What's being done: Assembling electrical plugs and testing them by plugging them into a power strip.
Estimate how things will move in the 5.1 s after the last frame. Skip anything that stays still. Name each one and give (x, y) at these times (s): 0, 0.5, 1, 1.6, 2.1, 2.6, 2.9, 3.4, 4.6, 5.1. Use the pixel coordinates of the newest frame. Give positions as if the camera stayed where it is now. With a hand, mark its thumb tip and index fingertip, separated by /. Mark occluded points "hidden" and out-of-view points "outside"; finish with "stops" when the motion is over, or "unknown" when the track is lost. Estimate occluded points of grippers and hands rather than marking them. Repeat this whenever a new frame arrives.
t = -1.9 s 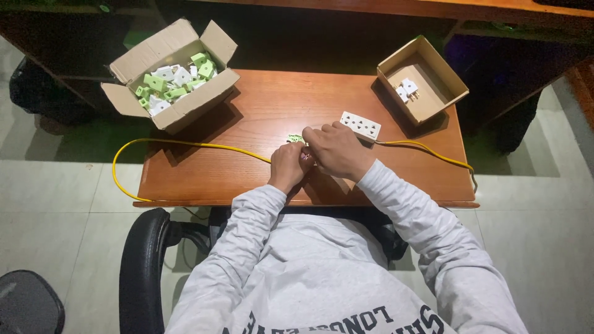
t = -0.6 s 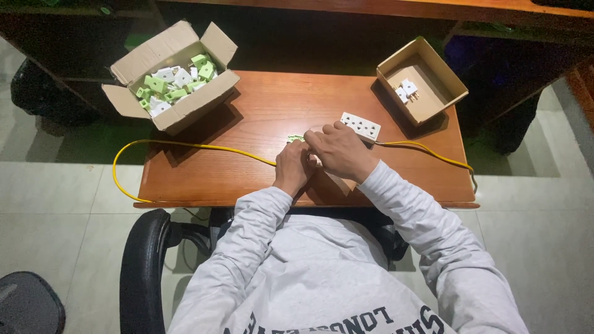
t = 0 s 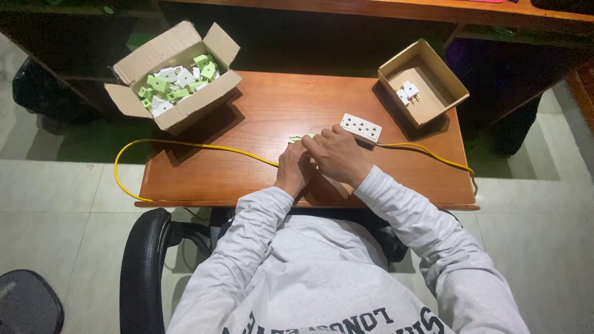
screwdriver with orange-yellow handle: hidden hidden (316, 150) (340, 140) (338, 140) (314, 154) (319, 142) (325, 126) stops
green plug base half: (295, 139) (295, 139) (295, 139) (295, 139) (295, 139) (303, 140) (304, 144) (306, 148) stops
yellow cable: (208, 146) (208, 146) (208, 146) (204, 146) (191, 139) (188, 136) (192, 137) stops
left hand: (313, 156)/(312, 155) (313, 159)/(310, 155) (312, 157)/(307, 157) (312, 166)/(311, 150) (297, 138)/(298, 133) (295, 145)/(295, 140) (301, 152)/(299, 145) (301, 158)/(300, 151) (291, 151)/(296, 147) (303, 154)/(303, 150)
right hand: (311, 158)/(312, 148) (311, 153)/(317, 146) (319, 157)/(322, 147) (343, 131)/(349, 129) (345, 147)/(350, 144) (314, 148)/(306, 135) (311, 147)/(307, 139) (316, 145)/(314, 142) (308, 149)/(305, 148) (317, 152)/(310, 150)

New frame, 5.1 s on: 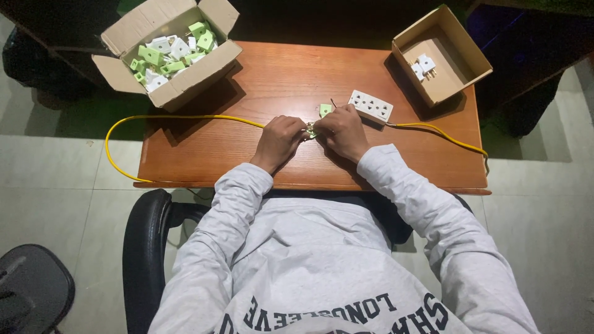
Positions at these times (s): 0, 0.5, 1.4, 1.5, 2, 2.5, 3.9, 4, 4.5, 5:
left hand: (307, 133)/(307, 130) (309, 136)/(308, 118) (306, 133)/(310, 131) (305, 134)/(310, 133) (304, 133)/(311, 133) (302, 134)/(310, 135) (302, 135)/(306, 136) stops
right hand: (322, 131)/(315, 130) (321, 129)/(316, 130) (319, 130)/(316, 131) (323, 131)/(317, 131) (316, 119)/(314, 120) (321, 126)/(320, 128) (320, 124)/(317, 127) (320, 124)/(317, 128) (324, 129)/(321, 133) (319, 136)/(320, 133)

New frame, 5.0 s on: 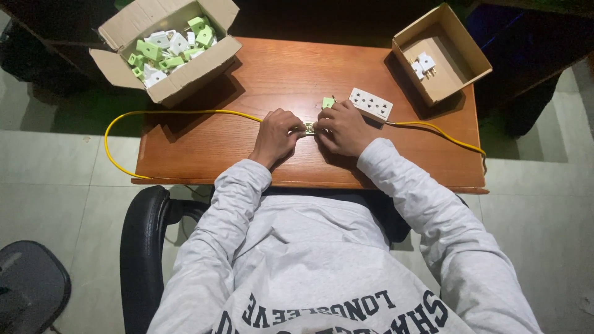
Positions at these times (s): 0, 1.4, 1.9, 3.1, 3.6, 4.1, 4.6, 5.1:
right hand: (318, 134)/(320, 131) (329, 116)/(323, 108) (322, 127)/(319, 130) (319, 125)/(318, 129) (327, 129)/(321, 131) (321, 126)/(318, 128) (322, 126)/(318, 127) (355, 117)/(352, 84)

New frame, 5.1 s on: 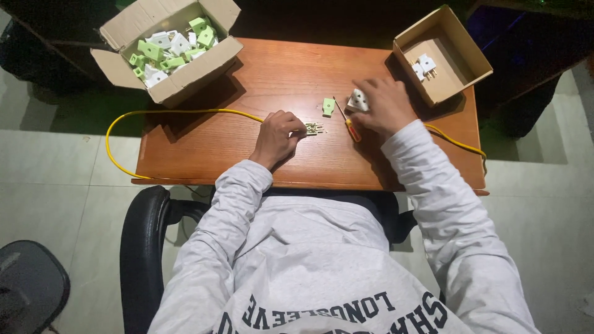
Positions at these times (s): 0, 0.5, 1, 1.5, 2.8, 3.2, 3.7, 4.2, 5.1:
green plug cover half: (329, 107) (329, 107) (318, 110) (308, 113) (301, 129) (306, 130) (311, 130) (307, 130) (309, 125)
left hand: (301, 132)/(303, 136) (302, 132)/(303, 135) (302, 133)/(303, 135) (304, 133)/(304, 134) (304, 139)/(304, 121) (305, 137)/(304, 129) (308, 138)/(305, 131) (311, 138)/(309, 122) (311, 132)/(309, 120)
right hand: (355, 118)/(352, 85) (378, 116)/(378, 108) (329, 107)/(323, 105) (315, 118)/(308, 106) (310, 133)/(308, 131) (308, 136)/(310, 128) (310, 137)/(312, 125) (310, 139)/(312, 126) (317, 121)/(322, 124)

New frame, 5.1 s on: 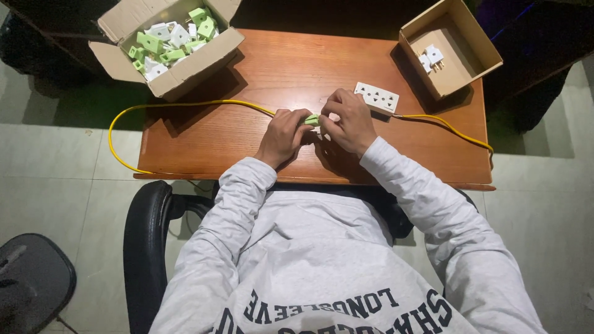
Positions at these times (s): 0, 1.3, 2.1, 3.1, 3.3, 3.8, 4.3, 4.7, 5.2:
right hand: (320, 115)/(325, 117) (325, 122)/(325, 119) (327, 123)/(321, 120) (307, 131)/(311, 111) (310, 128)/(308, 121) (310, 125)/(311, 113) (322, 116)/(316, 120) (328, 116)/(317, 119) (317, 121)/(314, 119)

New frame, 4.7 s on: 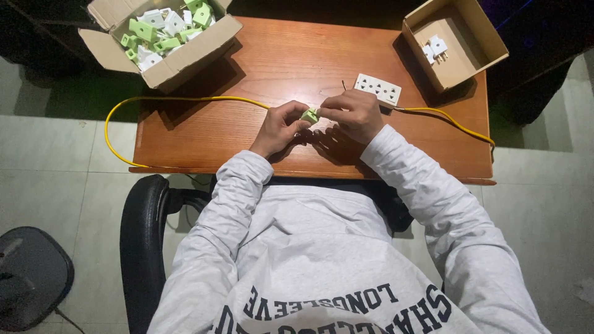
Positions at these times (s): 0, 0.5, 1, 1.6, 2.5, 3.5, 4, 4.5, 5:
green plug base half: (310, 118) (306, 116) (307, 115) (305, 114) (311, 115) (314, 111) stops
left hand: (312, 124)/(312, 113) (310, 121)/(308, 111) (308, 120)/(307, 111) (307, 117)/(310, 110) (311, 120)/(307, 111) (313, 118)/(314, 100) (311, 119)/(315, 102) (314, 119)/(308, 115) (315, 120)/(313, 111)
right hand: (329, 109)/(318, 113) (317, 114)/(314, 112) (319, 112)/(315, 112) (313, 111)/(311, 109) (313, 118)/(316, 109) (311, 116)/(317, 107) (310, 118)/(315, 103) (320, 111)/(323, 102) (315, 116)/(319, 107)

